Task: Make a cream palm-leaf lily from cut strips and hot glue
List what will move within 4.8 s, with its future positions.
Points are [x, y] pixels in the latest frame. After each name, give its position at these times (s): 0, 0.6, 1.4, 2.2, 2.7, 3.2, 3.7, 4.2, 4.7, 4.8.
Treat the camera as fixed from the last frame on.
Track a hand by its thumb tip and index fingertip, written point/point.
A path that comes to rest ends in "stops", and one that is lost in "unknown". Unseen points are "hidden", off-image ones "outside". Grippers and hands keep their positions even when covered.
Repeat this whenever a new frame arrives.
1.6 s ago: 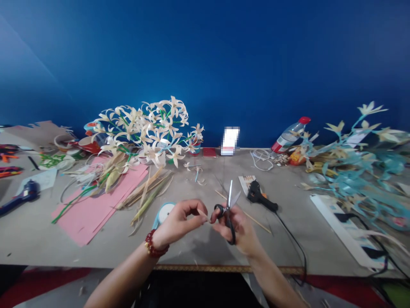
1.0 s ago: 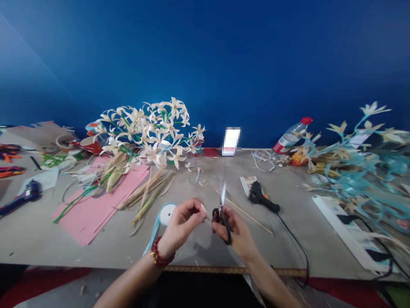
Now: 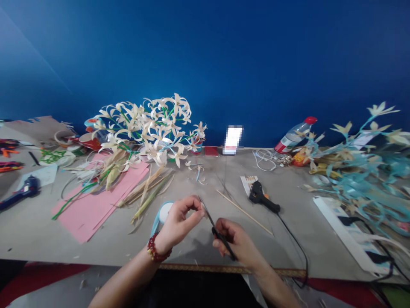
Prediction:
black-handled scissors: [215, 229] [215, 231] [230, 207] [230, 208] [218, 231] stops
small cream palm-leaf petal pieces: [204, 209] [204, 209] [211, 223] [209, 216] [201, 209] stops
left hand: [205, 211]/[201, 217] [204, 211]/[201, 217] [209, 224]/[209, 228] [207, 215]/[206, 218] [202, 210]/[199, 212] [203, 212]/[200, 213] [203, 212]/[199, 212] [204, 212]/[200, 215] stops
right hand: [209, 242]/[221, 238] [211, 243]/[222, 238] [211, 218]/[218, 212] [211, 215]/[218, 210] [214, 246]/[224, 239] [216, 247]/[225, 239] stops

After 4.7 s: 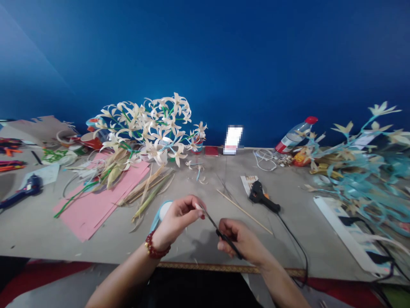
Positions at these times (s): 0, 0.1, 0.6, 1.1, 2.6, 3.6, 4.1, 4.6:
black-handled scissors: [218, 230] [218, 230] [219, 230] [220, 219] [216, 231] stops
thin wooden stick: [245, 211] [245, 211] [245, 211] [245, 211] [241, 216] [218, 199] [222, 199] [222, 197]
small cream palm-leaf petal pieces: [200, 208] [200, 208] [199, 208] [203, 214] [206, 220] [205, 198] [205, 200] [208, 200]
left hand: [204, 211]/[200, 213] [204, 212]/[199, 214] [203, 211]/[200, 213] [202, 214]/[200, 217] [207, 219]/[209, 226] [204, 197]/[204, 205] [206, 200]/[204, 205] [208, 203]/[206, 205]
right hand: [214, 245]/[227, 238] [213, 246]/[227, 238] [213, 243]/[229, 237] [223, 227]/[228, 220] [246, 212]/[245, 214] [205, 197]/[208, 198] [208, 200]/[211, 200] [208, 199]/[212, 200]

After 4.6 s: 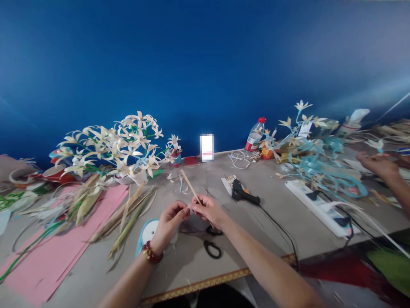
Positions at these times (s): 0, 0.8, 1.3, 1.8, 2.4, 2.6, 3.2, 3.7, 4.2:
thin wooden stick: [195, 196] [187, 200] [182, 205] [183, 206] [195, 195] [181, 205] [210, 192] [183, 206] [187, 207]
right hand: [189, 205]/[194, 207] [190, 203]/[188, 211] [188, 208]/[193, 220] [187, 207]/[196, 226] [202, 193]/[204, 211] [186, 211]/[194, 225] [211, 192]/[218, 214] [187, 210]/[192, 224] [195, 211]/[209, 227]

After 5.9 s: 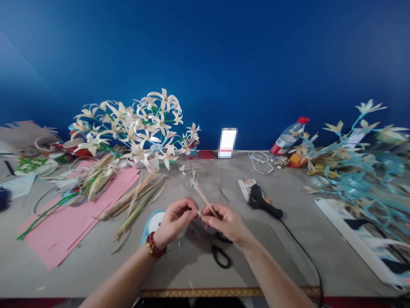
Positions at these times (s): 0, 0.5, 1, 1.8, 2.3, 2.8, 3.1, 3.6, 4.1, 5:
thin wooden stick: [212, 210] [211, 209] [213, 200] [202, 211] [203, 214] [202, 207] [203, 214] [208, 203] [213, 217] [210, 200]
right hand: [201, 217]/[205, 220] [201, 213]/[202, 218] [203, 210]/[207, 213] [200, 210]/[207, 226] [203, 211]/[214, 230] [204, 209]/[208, 227] [202, 210]/[213, 231] [207, 205]/[210, 223] [215, 216]/[228, 240] [205, 205]/[207, 215]

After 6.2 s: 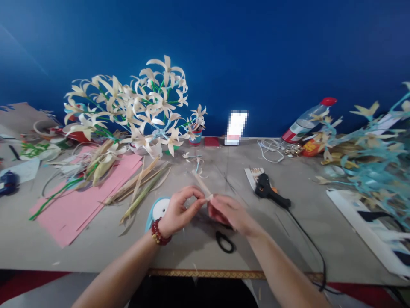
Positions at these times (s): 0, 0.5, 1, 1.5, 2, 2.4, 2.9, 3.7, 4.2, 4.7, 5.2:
thin wooden stick: [211, 196] [221, 204] [220, 202] [215, 196] [211, 198] [232, 193] [224, 192] [222, 193] [219, 192] [210, 198] [242, 190]
right hand: [211, 197]/[213, 214] [214, 202]/[223, 226] [207, 201]/[208, 213] [208, 199]/[208, 213] [208, 199]/[212, 219] [231, 194]/[238, 218] [209, 199]/[213, 200] [209, 203]/[214, 203] [209, 198]/[212, 205] [209, 197]/[215, 217] [237, 185]/[238, 209]

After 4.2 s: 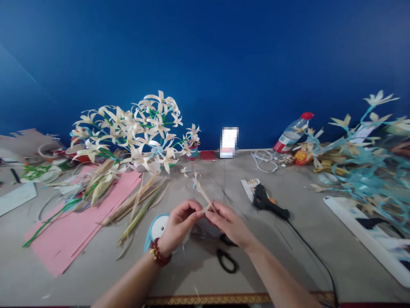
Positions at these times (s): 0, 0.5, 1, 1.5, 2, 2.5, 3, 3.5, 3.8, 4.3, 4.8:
thin wooden stick: [212, 206] [204, 213] [232, 203] [205, 215] [219, 212] [208, 228] stops
left hand: [202, 213]/[201, 216] [203, 215]/[202, 219] [198, 210]/[197, 214] [203, 217]/[203, 221] [197, 209]/[196, 212] [196, 208]/[200, 211] [197, 209]/[198, 213] [188, 208]/[190, 210] [199, 213]/[200, 218] [198, 213]/[200, 216] [196, 214]/[198, 219]
right hand: [205, 212]/[209, 220] [205, 211]/[213, 232] [230, 197]/[234, 222] [205, 213]/[214, 237] [220, 207]/[224, 213] [205, 207]/[202, 210] [206, 208]/[205, 212] [213, 205]/[212, 211] [206, 210]/[206, 215] [207, 209]/[207, 214] [210, 208]/[208, 211]

